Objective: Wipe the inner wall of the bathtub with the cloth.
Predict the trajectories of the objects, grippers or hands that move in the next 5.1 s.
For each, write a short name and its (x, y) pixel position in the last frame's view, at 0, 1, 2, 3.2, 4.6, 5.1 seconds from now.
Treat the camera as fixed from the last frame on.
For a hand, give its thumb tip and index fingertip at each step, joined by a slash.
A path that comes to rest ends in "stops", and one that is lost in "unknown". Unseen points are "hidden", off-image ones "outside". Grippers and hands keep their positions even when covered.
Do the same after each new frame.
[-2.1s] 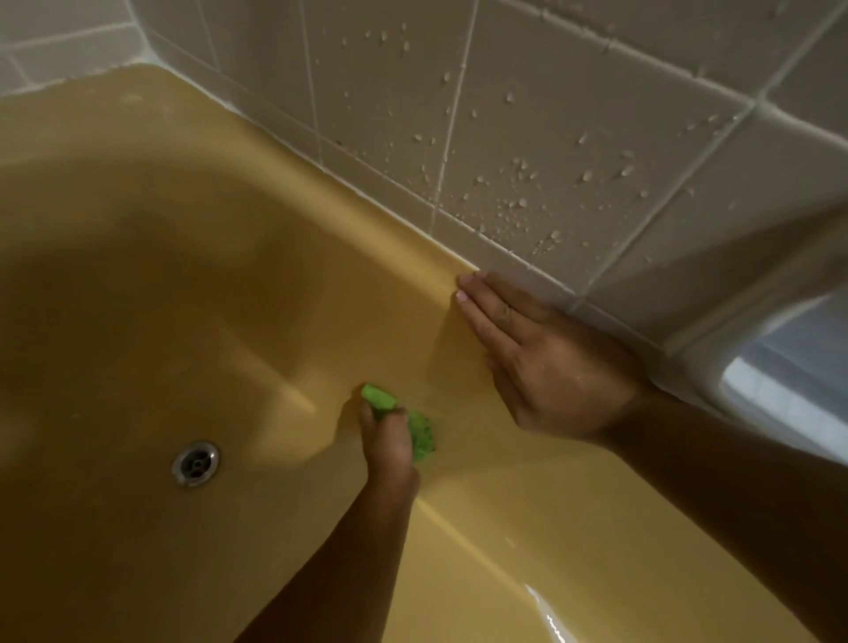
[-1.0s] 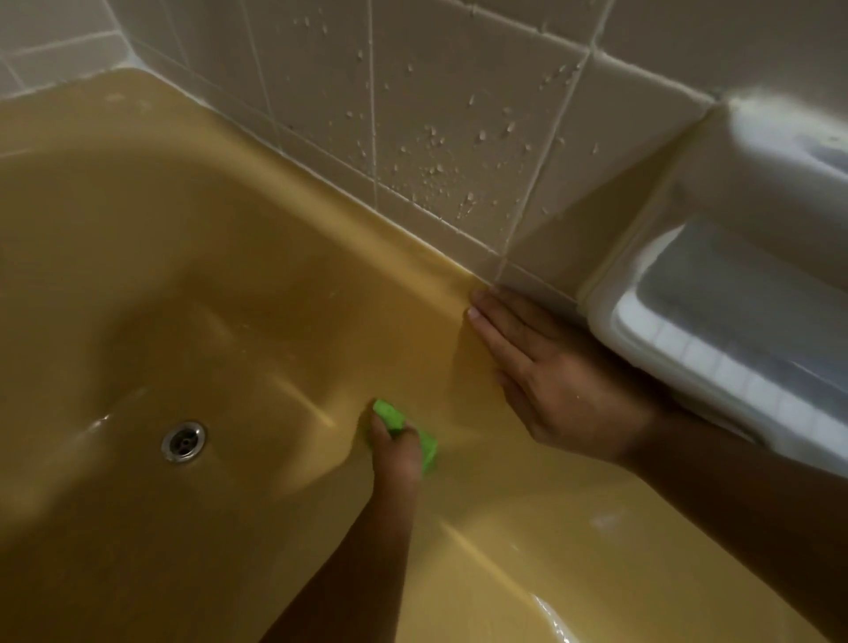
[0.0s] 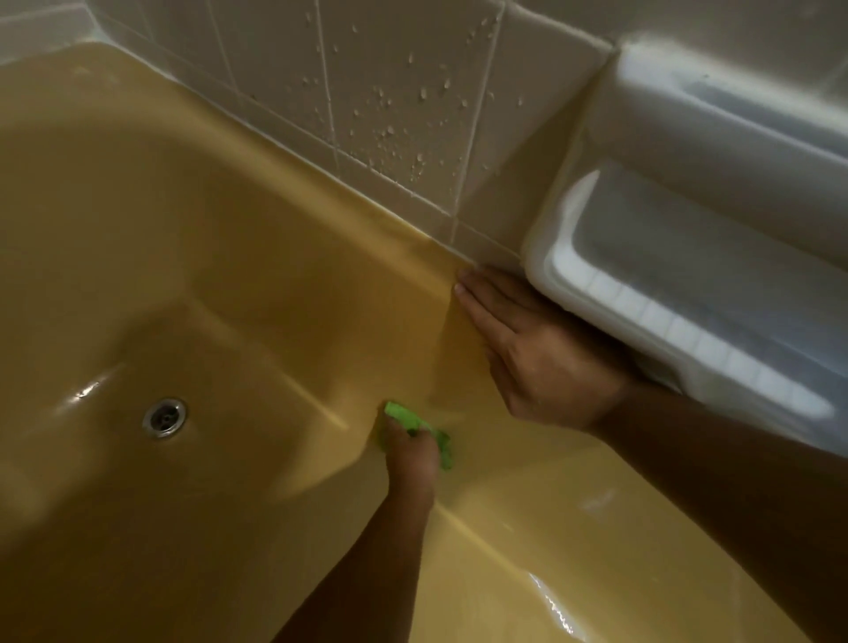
green cleaning cloth: (419, 428) (455, 463) (480, 488) (588, 536) (821, 612) (670, 638)
left hand: (427, 427)/(395, 404) (467, 456)/(441, 441) (496, 490)/(451, 470) (600, 539)/(551, 499) outside/(756, 553) outside/(663, 610)
right hand: (503, 355)/(470, 281) (587, 406)/(564, 333) (652, 457)/(624, 379) (789, 549)/(759, 471) outside outside

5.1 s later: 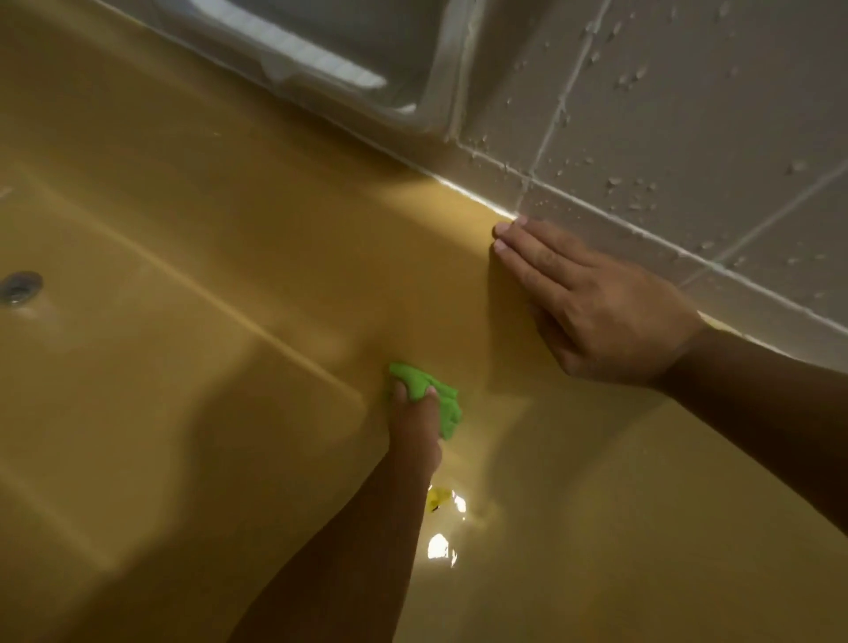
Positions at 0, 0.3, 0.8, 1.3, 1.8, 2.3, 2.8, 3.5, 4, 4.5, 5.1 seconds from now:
green cleaning cloth: (428, 392) (529, 305) (479, 437) (638, 383) (534, 477) (774, 491) outside outside outside outside outside
left hand: (445, 390)/(429, 377) (544, 302)/(480, 266) (491, 443)/(454, 421) (660, 401)/(610, 328) (549, 488)/(511, 454) (785, 511)/(739, 422) outside outside outside outside outside
right hand: (538, 305)/(504, 236) (639, 357)/(610, 285) (633, 361)/(615, 293) (733, 410)/(706, 339) (731, 411)/(705, 339) outside outside outside outside outside outside

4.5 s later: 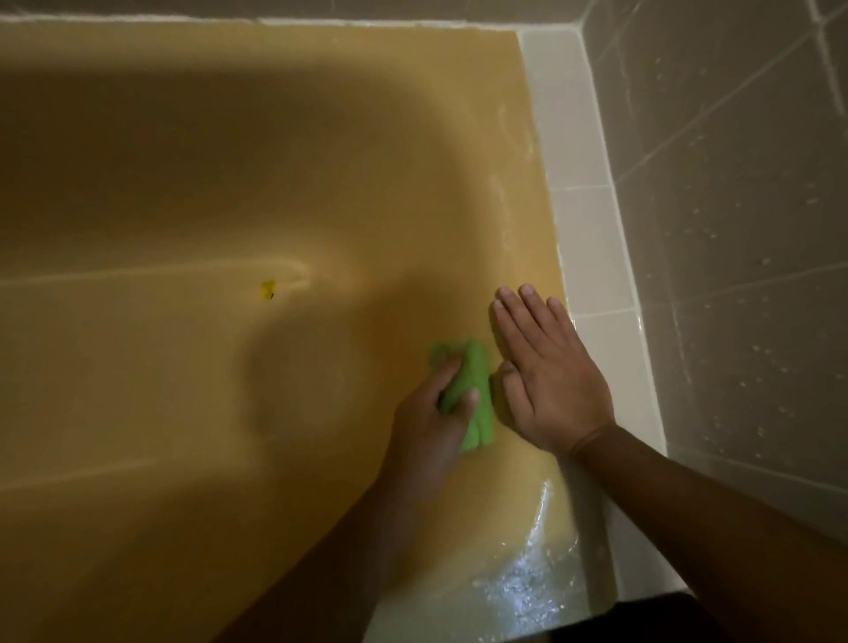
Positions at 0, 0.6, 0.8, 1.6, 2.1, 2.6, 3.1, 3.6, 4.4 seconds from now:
green cleaning cloth: (466, 390) (455, 463) (452, 365) (414, 239) (412, 237) (413, 345) (415, 382) (401, 331) (395, 396)
left hand: (476, 389)/(462, 349) (471, 467)/(465, 421) (458, 351)/(447, 324) (425, 235)/(409, 219) (413, 228)/(415, 221) (410, 326)/(407, 313) (423, 372)/(411, 358) (405, 330)/(387, 315) (399, 393)/(390, 372)
right hand: (511, 362)/(503, 303) (506, 369)/(497, 309) (502, 372)/(491, 310) (469, 318)/(466, 254) (469, 312)/(460, 252) (468, 308)/(459, 258) (464, 306)/(460, 254) (414, 287)/(402, 233) (421, 327)/(412, 274)

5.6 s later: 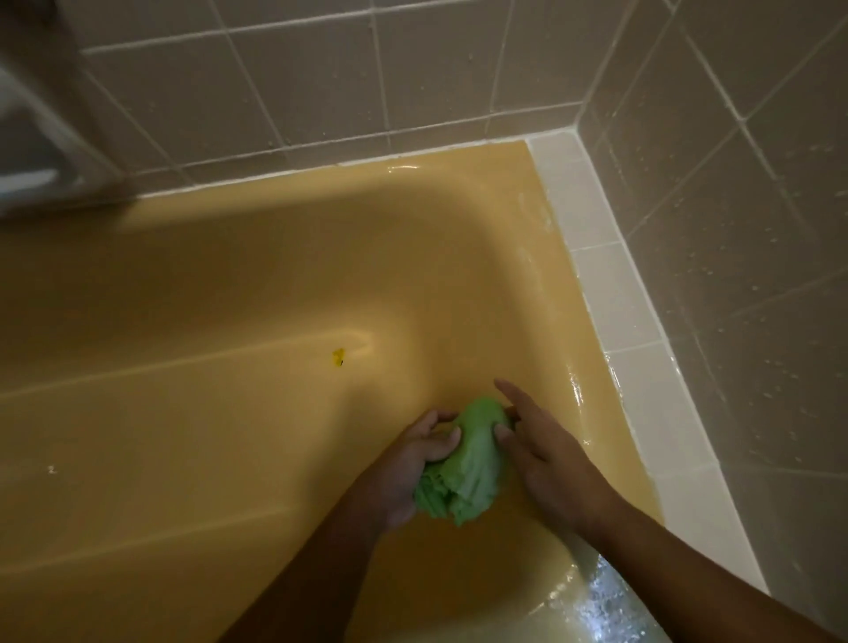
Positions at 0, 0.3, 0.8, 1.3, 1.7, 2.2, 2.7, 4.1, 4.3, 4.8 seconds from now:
green cleaning cloth: (466, 461) (429, 432) (357, 415) (346, 412) (376, 416) (393, 433) (367, 374) (342, 346) (340, 396) (329, 353)
left hand: (471, 430)/(473, 425) (404, 395)/(415, 381) (342, 374)/(338, 311) (331, 397)/(323, 335) (377, 412)/(355, 380) (356, 429)/(365, 417) (337, 412)/(331, 389) (308, 417)/(306, 393) (301, 417)/(299, 394) (295, 420)/(293, 397)
right hand: (499, 424)/(492, 381) (451, 397)/(459, 343) (363, 361)/(404, 276) (366, 376)/(393, 298) (390, 404)/(386, 371) (374, 443)/(377, 424) (351, 379)/(361, 368) (327, 359)/(330, 336) (324, 413)/(323, 388) (316, 366)/(317, 343)

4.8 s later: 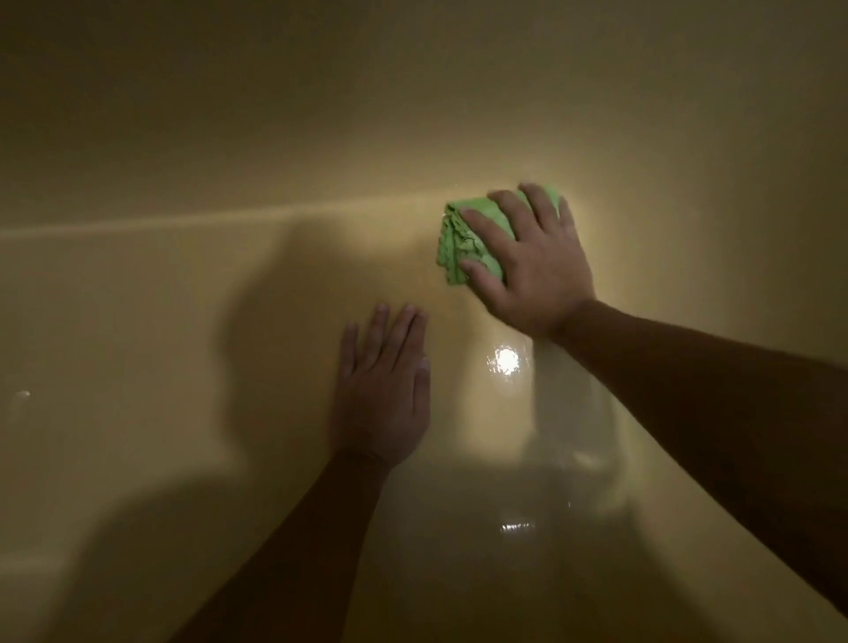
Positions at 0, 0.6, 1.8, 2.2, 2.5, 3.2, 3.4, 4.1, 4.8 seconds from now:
green cleaning cloth: (498, 233) (427, 318) (406, 455) (422, 380) (389, 370) (320, 293) (321, 271) (286, 316) (241, 337)
left hand: (418, 361)/(414, 315) (374, 395)/(365, 345) (309, 385)/(297, 338) (310, 382)/(297, 335) (307, 378)/(296, 331) (245, 401)/(225, 355) (240, 393)/(221, 348) (213, 391)/(200, 346) (158, 394)/(143, 352)
right hand: (469, 258)/(470, 210) (416, 350)/(404, 308) (401, 503)/(378, 453) (395, 411)/(402, 353) (373, 405)/(362, 352) (301, 328)/(297, 277) (292, 306)/(296, 252) (259, 351)/(256, 292) (221, 371)/(216, 317)

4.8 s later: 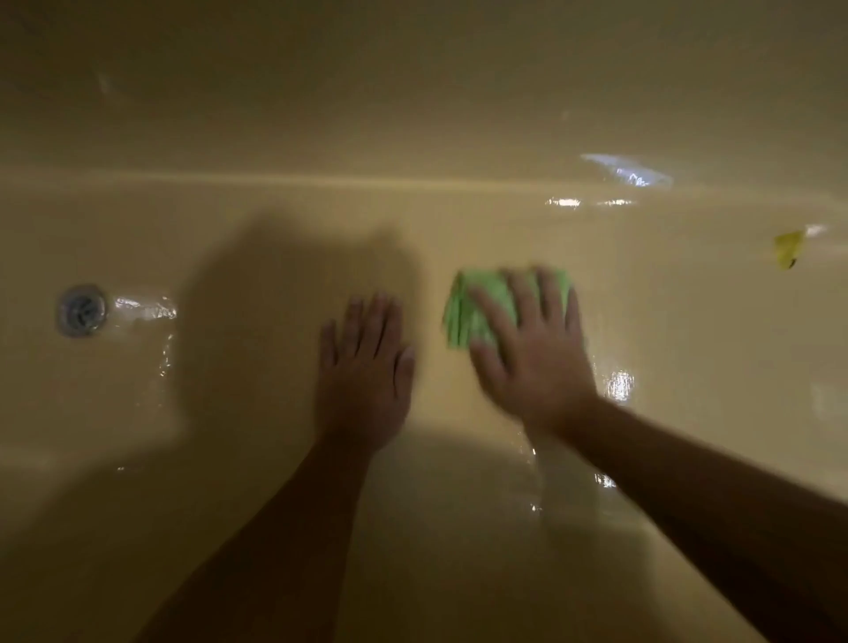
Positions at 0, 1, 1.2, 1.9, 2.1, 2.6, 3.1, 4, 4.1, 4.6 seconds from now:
green cleaning cloth: (504, 306) (436, 353) (432, 226) (400, 272) (367, 433) (378, 246) (378, 310) (411, 303) (346, 400) (301, 253)
left hand: (404, 351)/(386, 309) (364, 349)/(358, 306) (349, 335)/(342, 291) (313, 350)/(303, 306) (311, 348)/(301, 302) (309, 337)/(300, 291) (307, 323)/(303, 279) (301, 328)/(300, 284) (278, 359)/(279, 314) (226, 352)/(231, 309)
right hand: (478, 337)/(478, 284) (424, 388)/(409, 339) (405, 256)/(409, 203) (366, 302)/(379, 249) (347, 477)/(339, 425) (357, 273)/(364, 224) (363, 331)/(358, 289) (381, 329)/(400, 280) (319, 431)/(325, 376) (269, 278)/(286, 229)

